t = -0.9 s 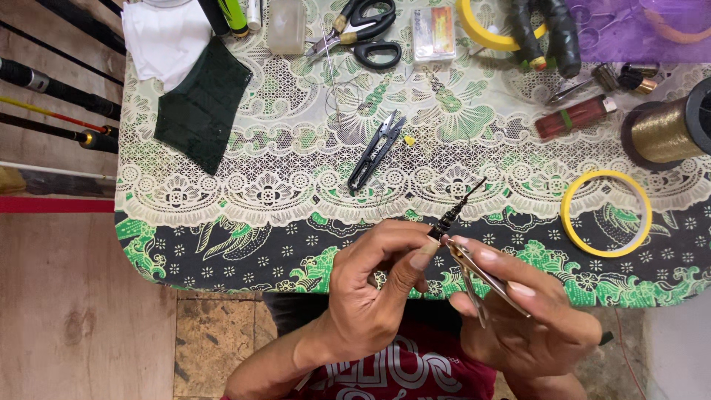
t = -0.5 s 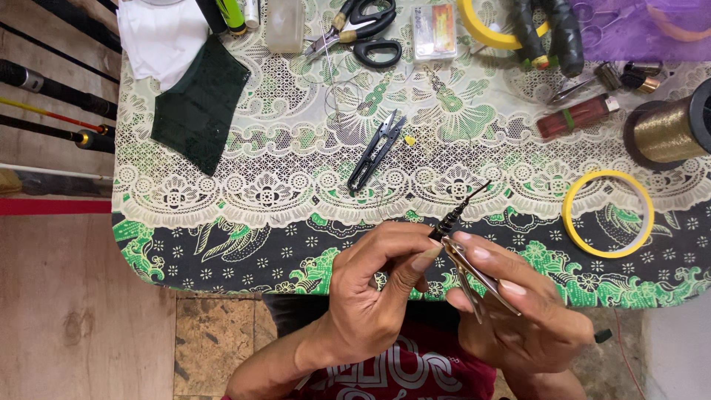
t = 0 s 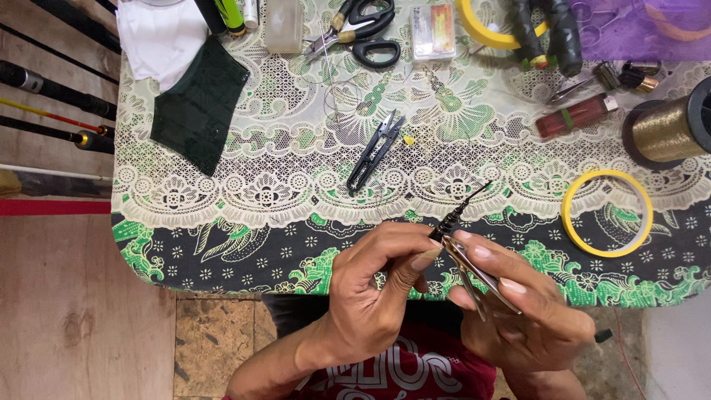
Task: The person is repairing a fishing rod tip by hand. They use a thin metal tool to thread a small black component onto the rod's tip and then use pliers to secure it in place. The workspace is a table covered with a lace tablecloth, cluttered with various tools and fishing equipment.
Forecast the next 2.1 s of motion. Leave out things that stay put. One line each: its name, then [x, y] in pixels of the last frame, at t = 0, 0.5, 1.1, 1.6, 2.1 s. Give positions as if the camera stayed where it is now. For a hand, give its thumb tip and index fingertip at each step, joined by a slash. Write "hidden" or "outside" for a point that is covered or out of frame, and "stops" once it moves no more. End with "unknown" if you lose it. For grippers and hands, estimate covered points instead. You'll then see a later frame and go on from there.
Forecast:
black fishing rod tip: [449, 221] [449, 221] [446, 220] [414, 210] [430, 209]
silver metal clippers: [473, 276] [473, 274] [499, 275] [506, 205] [495, 208]
left hand: [424, 255]/[433, 251] [425, 255]/[435, 251] [426, 258]/[437, 252] [432, 249]/[427, 223] [410, 225]/[410, 180]
right hand: [459, 295]/[516, 287] [459, 295]/[509, 287] [477, 295]/[542, 284] [488, 211]/[513, 196] [479, 217]/[493, 216]

